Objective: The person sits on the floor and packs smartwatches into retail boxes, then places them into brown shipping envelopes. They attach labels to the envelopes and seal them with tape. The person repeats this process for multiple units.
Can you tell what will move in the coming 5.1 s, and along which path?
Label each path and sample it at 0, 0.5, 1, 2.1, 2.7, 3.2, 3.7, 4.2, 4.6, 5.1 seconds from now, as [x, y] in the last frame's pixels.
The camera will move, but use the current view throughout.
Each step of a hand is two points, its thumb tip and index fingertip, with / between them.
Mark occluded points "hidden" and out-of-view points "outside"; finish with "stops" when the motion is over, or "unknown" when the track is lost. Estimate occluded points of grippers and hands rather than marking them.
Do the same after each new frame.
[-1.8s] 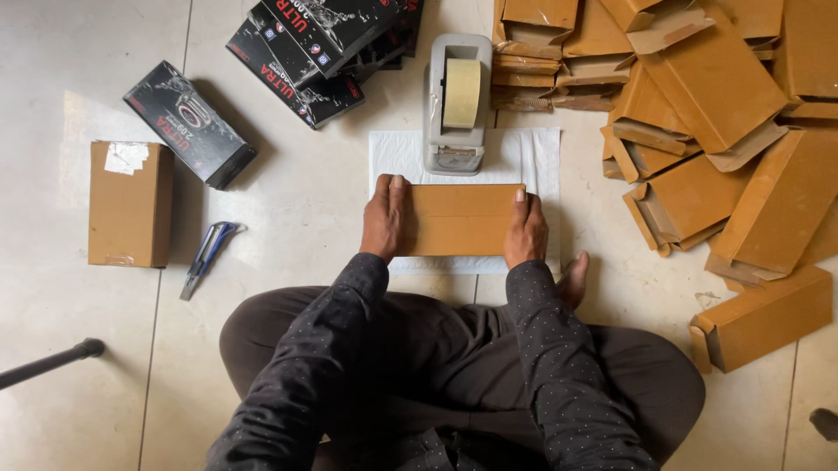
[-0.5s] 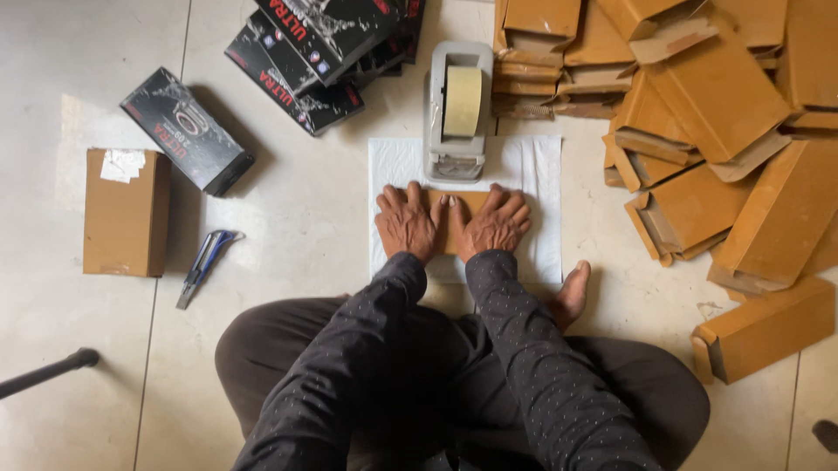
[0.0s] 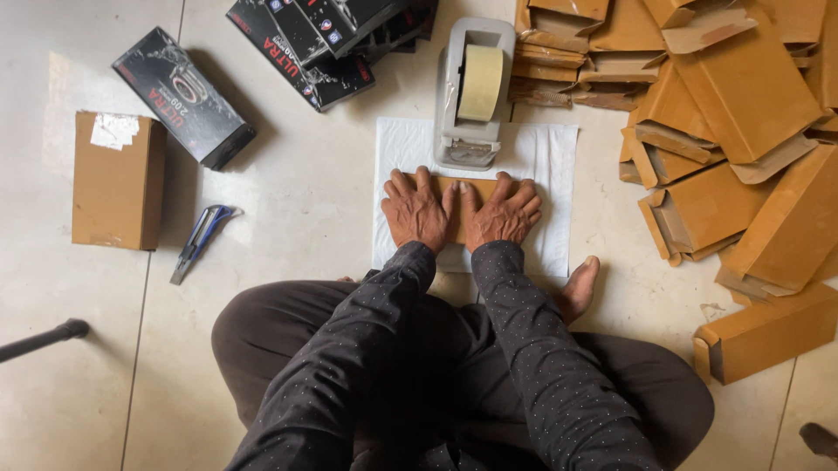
left hand: [452, 184]/[424, 179] [457, 184]/[430, 185] [457, 183]/[431, 182] [464, 182]/[432, 186] [456, 190]/[413, 168] [451, 198]/[438, 164] [436, 257]/[445, 171] [433, 182]/[418, 158] [426, 178]/[419, 165] [320, 169]/[356, 159]
right hand: [466, 189]/[503, 176] [482, 185]/[499, 180] [472, 186]/[500, 181] [477, 186]/[499, 185] [476, 196]/[513, 175] [450, 232]/[456, 185] [487, 255]/[506, 178] [499, 186]/[534, 166] [446, 212]/[471, 169] [483, 173]/[503, 165]

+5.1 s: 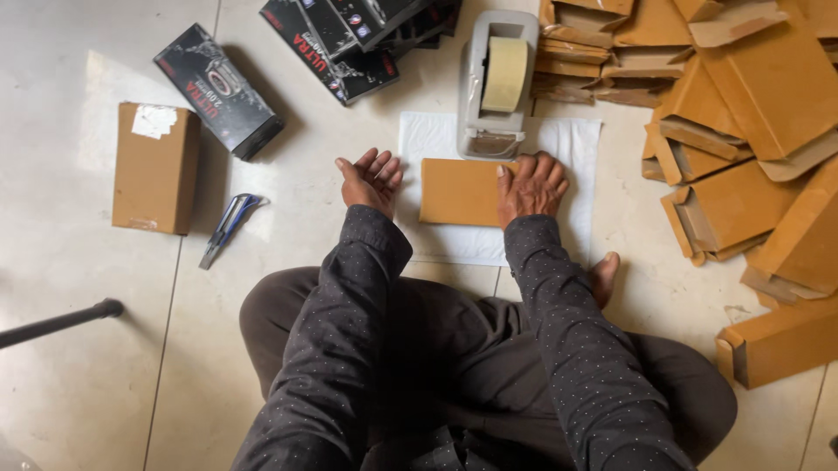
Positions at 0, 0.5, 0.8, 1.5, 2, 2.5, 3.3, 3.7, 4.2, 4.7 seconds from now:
brown cardboard box: [477, 192] [479, 199] [483, 207] [496, 207] [494, 225] [493, 201] [491, 193] [478, 206] [490, 204] [488, 208]
left hand: [341, 163]/[376, 154] [452, 197]/[419, 178] [457, 226]/[428, 176] [447, 245]/[457, 160] [434, 164]/[428, 213] [461, 203]/[428, 185] [402, 170]/[425, 181] [384, 167]/[416, 171] [475, 189]/[439, 163] [485, 179]/[446, 170]
right hand: [502, 169]/[522, 161] [505, 178]/[526, 163] [523, 175]/[527, 174] [501, 240]/[528, 185] [524, 212]/[546, 177] [546, 206]/[569, 176] [491, 204]/[539, 170] [508, 214]/[550, 191] [485, 199]/[553, 173] [502, 186]/[546, 168]

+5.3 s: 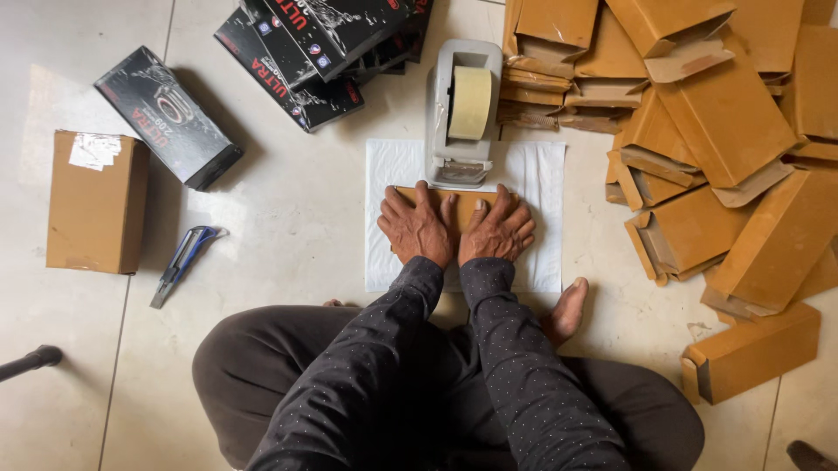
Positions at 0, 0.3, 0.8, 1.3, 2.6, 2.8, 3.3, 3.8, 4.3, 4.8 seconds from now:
brown cardboard box: [454, 220] [452, 222] [450, 219] [451, 221] [459, 231] [471, 232] [481, 238] [492, 237] [445, 231] outside
left hand: [449, 192]/[420, 183] [433, 189]/[418, 190] [442, 196]/[414, 191] [440, 193]/[414, 191] [447, 205]/[424, 206] [453, 205]/[429, 203] [448, 203]/[428, 201] [431, 193]/[425, 195] [354, 254]/[366, 234] [89, 17]/[152, 36]
right hand: [470, 201]/[504, 185] [470, 199]/[503, 186] [463, 199]/[500, 186] [468, 201]/[504, 188] [467, 205]/[502, 188] [466, 204]/[500, 186] [503, 215]/[543, 202] [520, 219]/[530, 210] [579, 199]/[544, 183] [514, 203]/[502, 197]

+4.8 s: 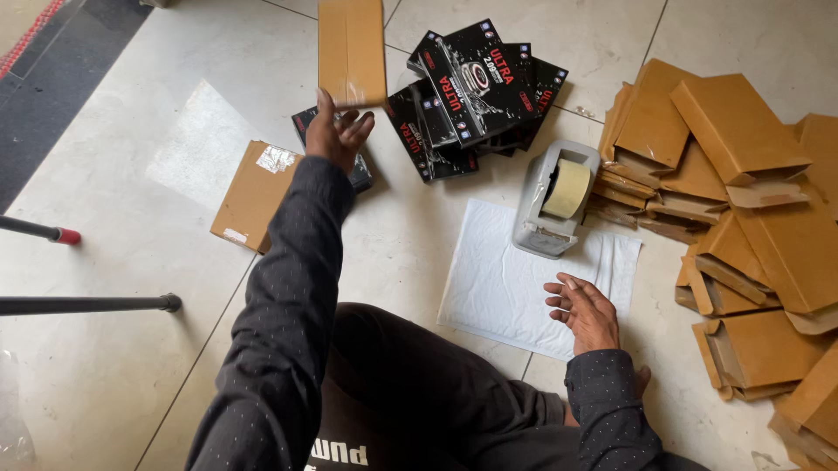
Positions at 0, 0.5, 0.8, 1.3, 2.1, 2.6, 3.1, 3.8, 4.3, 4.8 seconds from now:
brown cardboard box: [351, 50] [384, 75] stops
black ULTRA watch box lid: [474, 79] [474, 79] [474, 79] [474, 79] [474, 79] [450, 81] [480, 190] [493, 286] [498, 271] [499, 271]
white watch box tray: hidden hidden hidden hidden hidden hidden hidden [522, 295] [512, 278] [509, 280]
left hand: [322, 95]/[345, 113] [509, 284]/[511, 292] [517, 279]/[515, 294] [502, 330]/[491, 311] [446, 157]/[424, 145] [513, 99]/[453, 73] [473, 218]/[469, 172] [506, 280]/[504, 285] [501, 270]/[494, 269] [504, 270]/[494, 271]
right hand: [570, 285]/[559, 280] [592, 277]/[584, 280] [748, 305]/[748, 300] [658, 286]/[652, 283] [537, 294]/[534, 295] [530, 295]/[530, 293] [555, 263]/[535, 264] [558, 292]/[551, 280] [497, 295]/[527, 265] [501, 291]/[522, 264]

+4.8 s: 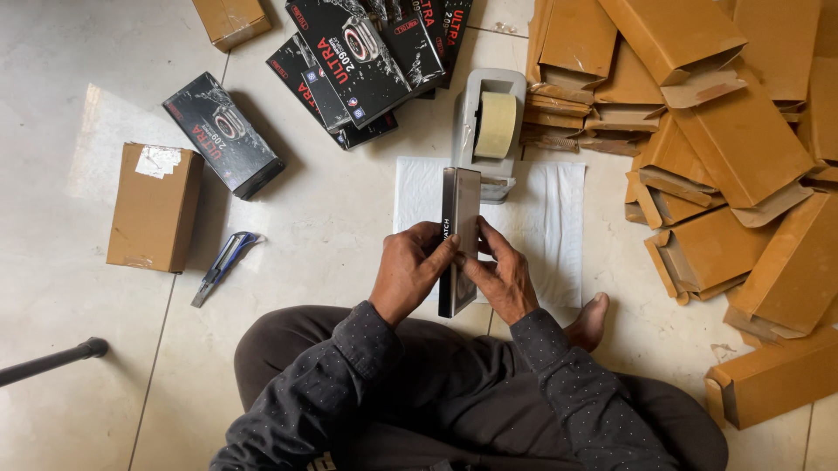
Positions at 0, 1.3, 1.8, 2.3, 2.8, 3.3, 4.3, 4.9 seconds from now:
black ULTRA watch box lid: [448, 242] [391, 219] [401, 234] stops
white watch box tray: [466, 242] [479, 263] [473, 270] [477, 257] [458, 235] [432, 244] [380, 220] [444, 276]
smartwatch body: hidden [469, 218] hidden hidden hidden [468, 226] [460, 226] [518, 247]
black watch strap with buckle: hidden [462, 271] hidden hidden hidden [502, 267] stops
long black watch strap: hidden [493, 274] hidden hidden hidden hidden hidden [490, 298]
left hand: [454, 237]/[446, 237] [419, 217]/[368, 190] [458, 225]/[438, 212] [430, 208]/[429, 208] [393, 189]/[402, 186] [374, 187]/[412, 185] [338, 192]/[350, 191] [426, 217]/[433, 231]
right hand: [460, 257]/[480, 216] [498, 257]/[488, 246] [471, 269]/[440, 283] [473, 269]/[448, 277] [530, 238]/[491, 247] [442, 301]/[425, 285] [464, 245]/[460, 212] [551, 249]/[526, 223]

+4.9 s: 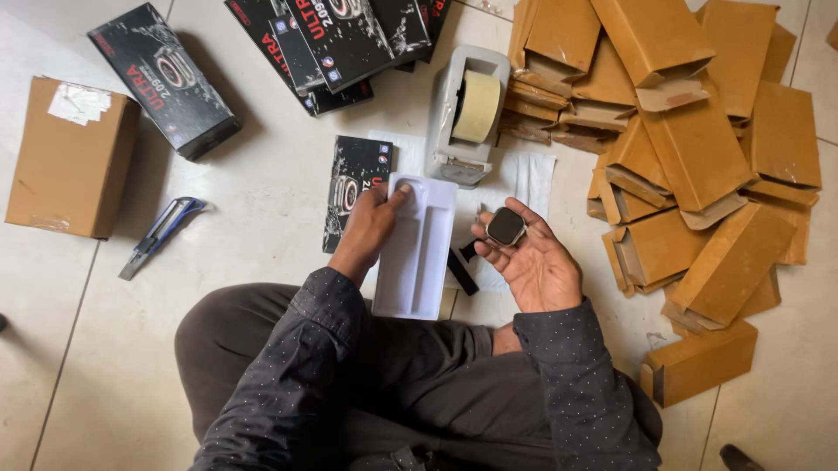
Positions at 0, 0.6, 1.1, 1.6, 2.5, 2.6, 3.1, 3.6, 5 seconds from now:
white watch box tray: [415, 247] [431, 250] [429, 254] [429, 255] [428, 255] [427, 254] [459, 273] [472, 277] [472, 265]
smartwatch body: [505, 226] [492, 239] [529, 250] [547, 261] [516, 250] [514, 251] [493, 249] [460, 227] [457, 217]
left hand: [403, 183]/[406, 199] [429, 197]/[427, 217] [430, 198]/[428, 218] [431, 199]/[427, 220] [427, 198]/[429, 214] [426, 198]/[428, 213] [447, 215]/[444, 238] [445, 206]/[459, 236] [449, 204]/[447, 233]
right hand: [534, 231]/[509, 202] [555, 216]/[488, 218] [556, 218]/[517, 232] [569, 221]/[529, 233] [532, 229]/[503, 232] [528, 231]/[500, 235] [499, 233]/[489, 227] [497, 232]/[496, 218] [474, 252]/[470, 222]

